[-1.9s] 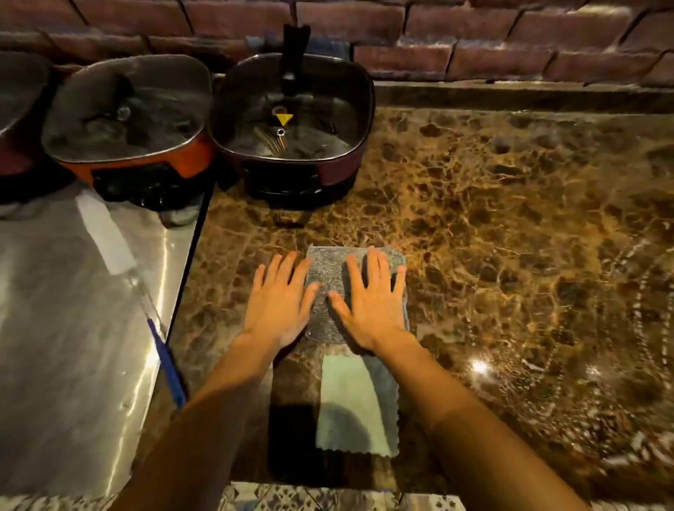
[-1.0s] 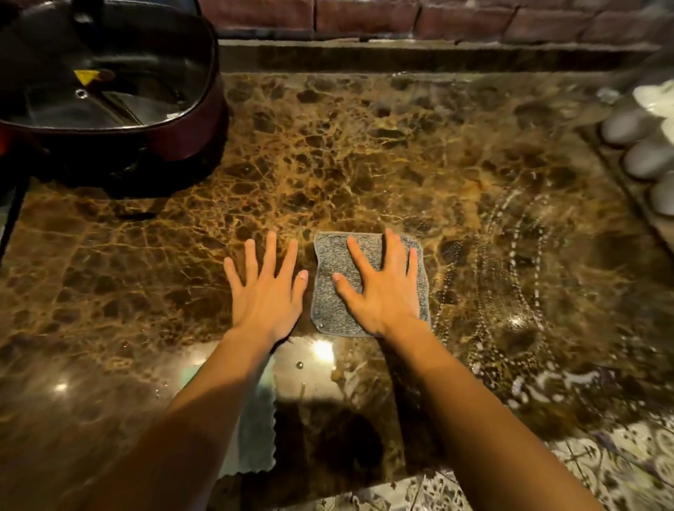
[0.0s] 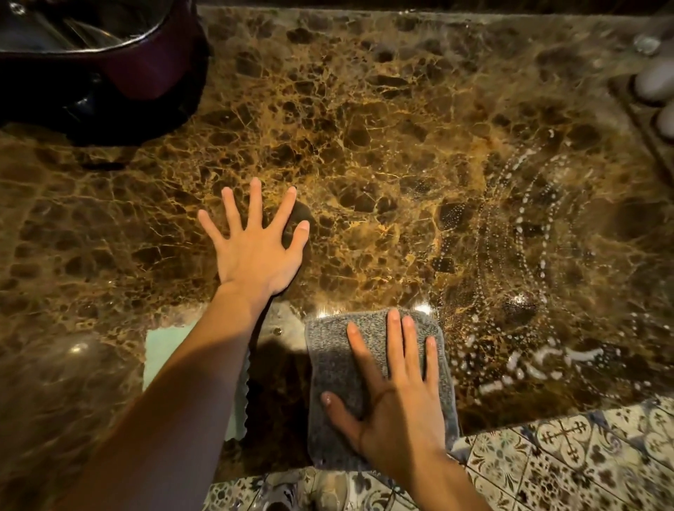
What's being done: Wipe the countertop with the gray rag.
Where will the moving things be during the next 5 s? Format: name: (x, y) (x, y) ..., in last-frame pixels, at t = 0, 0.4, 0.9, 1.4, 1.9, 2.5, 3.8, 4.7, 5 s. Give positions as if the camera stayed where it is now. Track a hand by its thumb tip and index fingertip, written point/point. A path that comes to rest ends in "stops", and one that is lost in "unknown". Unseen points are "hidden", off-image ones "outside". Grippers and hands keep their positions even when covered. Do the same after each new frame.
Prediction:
gray rag: (379, 388) (383, 206) (387, 164) (405, 387) (410, 173) (420, 202) (450, 189) (457, 305) (460, 392)
left hand: (305, 222)/(290, 188) (322, 195)/(310, 161) (325, 193)/(314, 159) (326, 194)/(313, 162) (326, 193)/(314, 159) (325, 194)/(314, 161) (387, 210)/(382, 176) stops
right hand: (328, 396)/(355, 325) (344, 193)/(373, 155) (351, 154)/(374, 122) (358, 391)/(385, 323) (373, 162)/(399, 131) (383, 194)/(406, 157) (413, 177)/(438, 146) (415, 298)/(440, 249) (415, 389)/(443, 329)

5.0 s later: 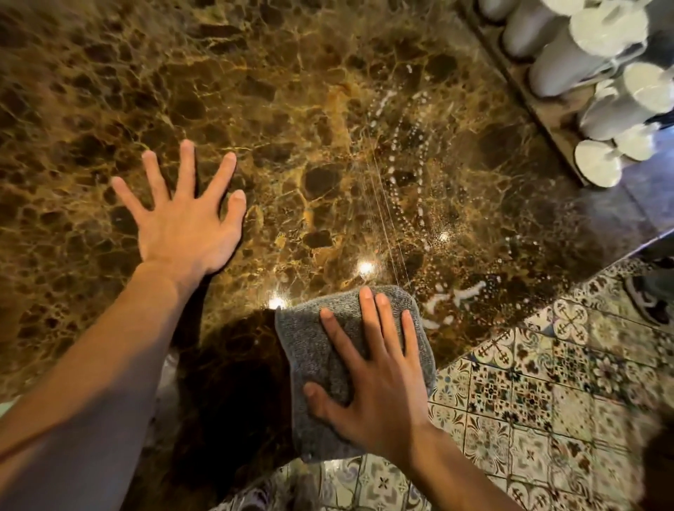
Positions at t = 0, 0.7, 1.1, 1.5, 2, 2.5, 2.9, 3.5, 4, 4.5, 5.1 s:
gray rag: (356, 371) (335, 106) (343, 137) (376, 308) (380, 246) (374, 108) (386, 180) (409, 308) (405, 153) (408, 122) (431, 305)
left hand: (240, 194)/(226, 156) (239, 191)/(225, 152) (239, 190)/(226, 152) (241, 190)/(226, 153) (241, 190)/(227, 154) (240, 189)/(227, 152) (241, 189)/(227, 152) (244, 191)/(229, 159) (240, 188)/(227, 155) (239, 190)/(225, 155) (281, 187)/(268, 154)
right hand: (310, 383)/(330, 310) (293, 101)/(316, 67) (302, 134)/(321, 93) (328, 320)/(350, 250) (335, 246)/(359, 188) (335, 99)/(363, 69) (345, 175)/(367, 131) (363, 308)/(394, 249) (368, 144)/(391, 111) (374, 109)/(395, 82) (389, 303)/(414, 251)

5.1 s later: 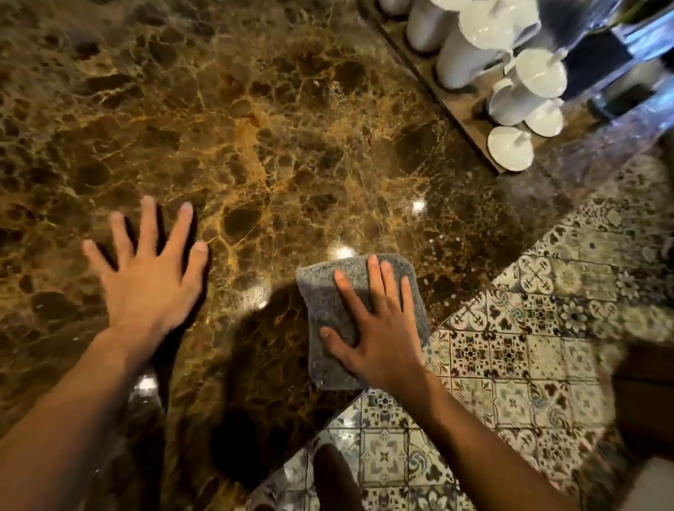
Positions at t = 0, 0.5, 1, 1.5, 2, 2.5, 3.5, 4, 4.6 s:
gray rag: (363, 321) (366, 301) (338, 109) (353, 155) (383, 310) (378, 169) (416, 228) (426, 247) (452, 200)
left hand: (197, 240)/(182, 206) (276, 233)/(263, 196) (278, 235)/(266, 199) (279, 230)/(266, 193) (280, 229)/(267, 196) (280, 224)/(267, 191) (280, 227)/(268, 192) (261, 237)/(252, 213) (278, 226)/(265, 192)
right hand: (324, 327)/(342, 272) (324, 302)/(346, 249) (302, 99)/(323, 69) (317, 150)/(335, 112) (346, 314)/(369, 262) (344, 162)/(364, 124) (382, 230)/(397, 183) (392, 249)/(406, 200) (427, 205)/(433, 162)

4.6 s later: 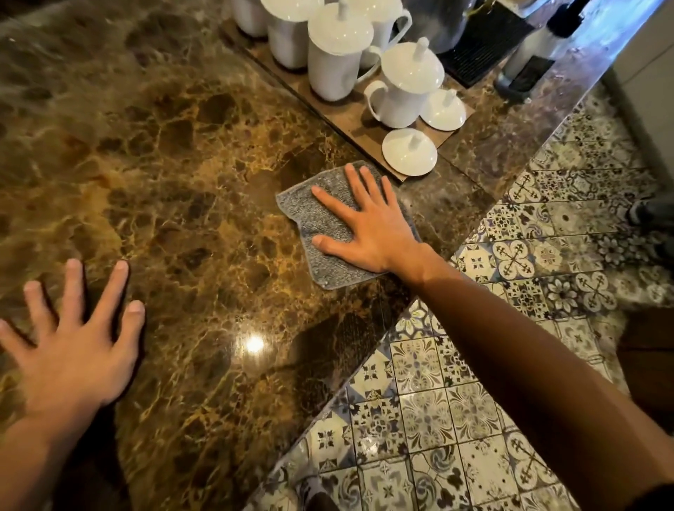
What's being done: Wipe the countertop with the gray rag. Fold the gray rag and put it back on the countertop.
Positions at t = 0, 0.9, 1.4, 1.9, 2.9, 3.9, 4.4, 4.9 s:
gray rag: (348, 223) (230, 484) outside outside outside outside outside outside
left hand: (134, 301)/(117, 263) outside outside outside unknown
right hand: (317, 236)/(319, 185) (196, 509)/(278, 463) outside outside outside outside outside outside

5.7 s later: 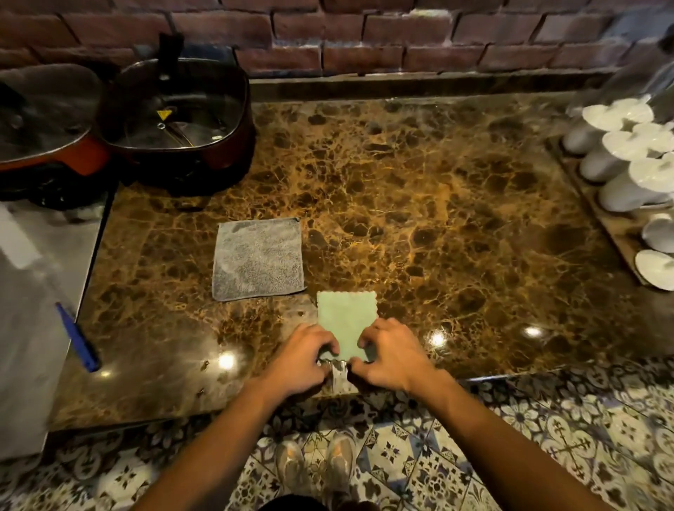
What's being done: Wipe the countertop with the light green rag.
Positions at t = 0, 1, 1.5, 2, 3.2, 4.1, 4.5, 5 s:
light green rag: (347, 325) (334, 239) (334, 196) (365, 342) (395, 245) (416, 184) (417, 226) (420, 328)
left hand: (328, 366)/(336, 355) (298, 256)/(290, 230) (297, 251)/(288, 228) (344, 229)/(338, 209) (357, 230)/(352, 208) stops
right hand: (354, 360)/(364, 348) (318, 241)/(327, 216) (320, 199)/(324, 180) (347, 350)/(352, 317) (379, 250)/(385, 228) (401, 184)/(408, 169) (400, 227)/(406, 208) (401, 330)/(404, 302)

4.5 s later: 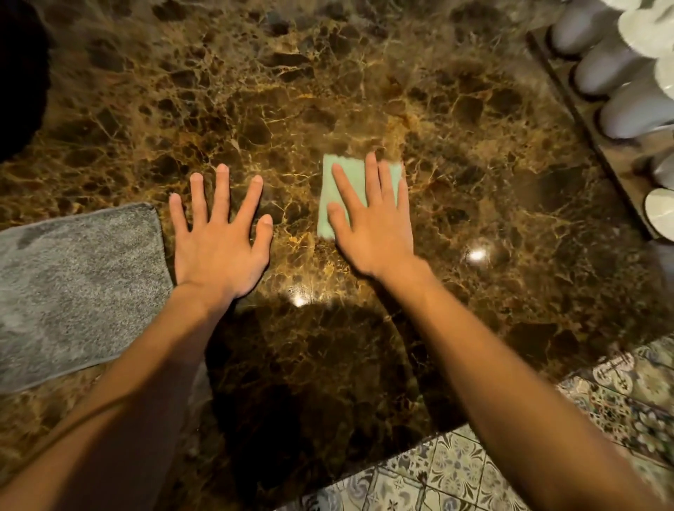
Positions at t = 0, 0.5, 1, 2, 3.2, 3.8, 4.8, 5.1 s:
light green rag: (360, 198) (381, 375) (387, 150) (404, 360) (447, 104) (415, 317) (461, 106) (453, 188)
left hand: (263, 217)/(251, 177) (264, 217)/(251, 178) (333, 201)/(324, 164) (349, 213)/(349, 175) (356, 219)/(358, 184) stops
right hand: (334, 201)/(341, 165) (352, 375)/(352, 325) (363, 151)/(374, 121) (377, 358)/(385, 314) (426, 97)/(440, 77) (397, 331)/(395, 286) (438, 105)/(448, 82) (431, 188)/(437, 158)

